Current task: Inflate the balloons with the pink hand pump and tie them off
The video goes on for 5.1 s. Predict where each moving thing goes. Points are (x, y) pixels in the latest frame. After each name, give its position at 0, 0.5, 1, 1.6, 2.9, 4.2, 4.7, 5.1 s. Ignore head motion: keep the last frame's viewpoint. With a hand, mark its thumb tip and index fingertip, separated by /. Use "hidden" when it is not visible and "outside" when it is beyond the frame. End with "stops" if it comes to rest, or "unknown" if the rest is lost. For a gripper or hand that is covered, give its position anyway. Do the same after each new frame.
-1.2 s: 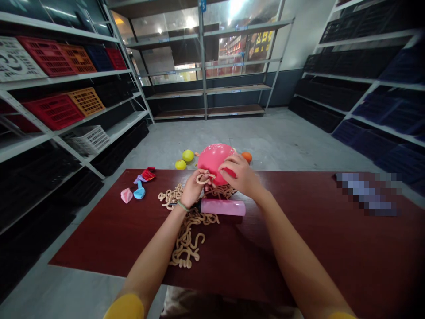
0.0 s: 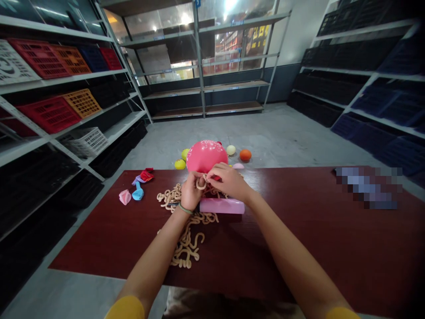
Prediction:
dark pink balloon with white pattern: (207, 158) (201, 154) (207, 158) (211, 160) (211, 140) (175, 170) hidden hidden
light pink balloon: (125, 197) (125, 197) (125, 197) (125, 197) (125, 197) (119, 199) (121, 204) (165, 192)
short beige cord: (201, 183) (202, 186) (204, 186) (203, 184) (202, 171) hidden hidden hidden
left hand: (205, 178)/(202, 178) (207, 181)/(204, 180) (208, 180)/(206, 179) (208, 177)/(207, 179) (204, 166)/(204, 165) (130, 201)/(127, 193) (128, 195)/(138, 200) (167, 174)/(176, 181)
right hand: (210, 179)/(210, 181) (210, 179)/(211, 182) (215, 175)/(217, 178) (213, 172)/(213, 174) (234, 162)/(233, 164) (150, 213)/(150, 216) (157, 205)/(156, 207) (206, 195)/(206, 190)

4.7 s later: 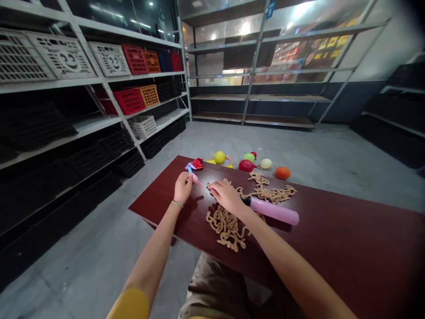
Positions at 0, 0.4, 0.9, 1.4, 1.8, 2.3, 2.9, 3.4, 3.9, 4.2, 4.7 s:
light pink balloon: (195, 178) (240, 179) (234, 171) (227, 165) (226, 164) (226, 163) (228, 163) (230, 163) (232, 163) (235, 164) (237, 170)
pink hand pump: (266, 208) (266, 208) (260, 205) (270, 203) (270, 200) (270, 199) (271, 198) (270, 199) (270, 199) (270, 199) (272, 196)
left hand: (193, 174)/(197, 180) (233, 166)/(237, 174) (226, 166)/(227, 172) (226, 168)/(225, 167) (233, 170)/(226, 166) (235, 170)/(226, 166) (238, 171)/(228, 166) (242, 173)/(230, 165) (244, 174)/(231, 164) (246, 176)/(234, 166) (240, 174)/(229, 176)
right hand: (212, 189)/(210, 191) (262, 195)/(259, 190) (269, 214)/(266, 199) (277, 211)/(277, 199) (276, 210)/(278, 198) (276, 209)/(278, 197) (276, 209)/(278, 196) (275, 209)/(277, 197) (275, 209)/(277, 198) (275, 209)/(277, 197) (277, 207)/(280, 194)

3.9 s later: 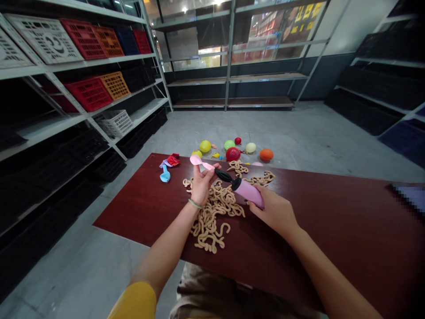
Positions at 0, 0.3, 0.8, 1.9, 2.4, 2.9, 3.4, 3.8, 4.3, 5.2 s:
light pink balloon: (196, 160) (199, 160) (204, 166) (201, 171) (200, 162) (186, 126) (202, 149) (196, 136) (169, 141) (200, 144)
left hand: (215, 169)/(203, 158) (218, 171)/(207, 160) (212, 169)/(203, 172) (211, 168)/(217, 170) (205, 162)/(215, 162) (201, 138)/(205, 146) (221, 157)/(220, 162) (214, 151)/(213, 157) (195, 146)/(194, 151) (219, 157)/(218, 162)

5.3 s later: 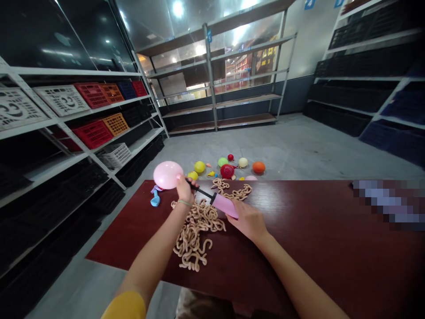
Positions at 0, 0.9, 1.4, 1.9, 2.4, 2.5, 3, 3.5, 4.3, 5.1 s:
light pink balloon: (168, 175) (160, 165) (152, 172) (176, 167) (185, 161) (177, 166) (178, 158) (139, 170) (150, 175) (153, 168)
pink hand pump: (222, 204) (225, 204) (222, 203) (225, 202) (229, 202) (224, 202) (229, 202) (228, 202) (226, 202) (217, 211)
left hand: (187, 175)/(186, 178) (182, 171)/(183, 177) (178, 170)/(179, 175) (193, 172)/(194, 177) (203, 174)/(204, 181) (197, 175)/(198, 181) (201, 172)/(203, 179) (175, 165)/(178, 170) (179, 172)/(184, 177) (175, 181)/(178, 189)

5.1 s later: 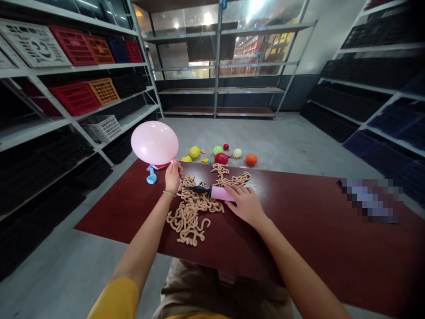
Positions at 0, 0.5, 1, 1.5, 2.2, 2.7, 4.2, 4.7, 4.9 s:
light pink balloon: (155, 143) (180, 149) (204, 157) (213, 160) (220, 157) (212, 166) (208, 166) (196, 160) (191, 155)
pink hand pump: (220, 193) (216, 193) (207, 195) stops
short beige cord: hidden hidden hidden hidden hidden hidden (188, 132) (186, 166) (183, 161)
left hand: (178, 160)/(180, 169) (194, 176)/(189, 186) (201, 182)/(194, 193) (197, 176)/(194, 187) (201, 178)/(199, 183) (203, 177)/(200, 183) (196, 173)/(197, 175) (185, 169)/(186, 170) (177, 165)/(180, 167)
right hand: (227, 200)/(225, 186) (230, 196)/(225, 187) (202, 182)/(190, 175) (204, 175)/(198, 173) (213, 192)/(198, 188) (212, 209)/(211, 211) (186, 107)/(190, 110) (192, 157)/(191, 160) (194, 162)/(190, 162)

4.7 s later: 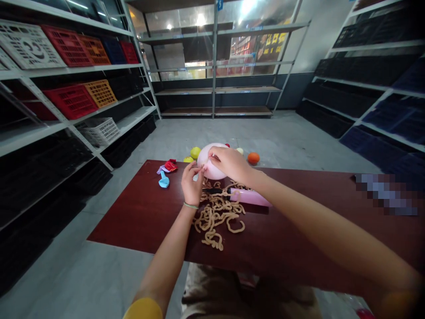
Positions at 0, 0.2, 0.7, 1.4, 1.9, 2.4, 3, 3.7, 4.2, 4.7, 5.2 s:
light pink balloon: (214, 160) (208, 156) (205, 147) (213, 161) (215, 163) (217, 163) (219, 163) (222, 162) (215, 161) (211, 158) (210, 159)
short beige cord: (205, 167) (201, 162) (202, 165) (206, 168) (216, 169) (218, 169) (216, 175) (215, 182) (211, 174) (209, 177) (210, 181)
left hand: (204, 170)/(204, 171) (194, 167)/(196, 168) (194, 165)/(195, 169) (201, 170)/(199, 172) (209, 177)/(213, 173) (218, 176)/(216, 183) (219, 184)/(214, 187) (215, 181)/(215, 187) (209, 170)/(213, 179) (213, 174)/(211, 174) (214, 177)/(212, 177)
right hand: (212, 157)/(211, 160) (214, 163)/(210, 163) (211, 167)/(207, 167) (214, 165)/(211, 165) (222, 160)/(218, 161) (222, 162)/(219, 163) (216, 168)/(217, 167) (219, 172)/(211, 174) (221, 168)/(218, 171) (218, 166)/(213, 168) (214, 172)/(213, 174)

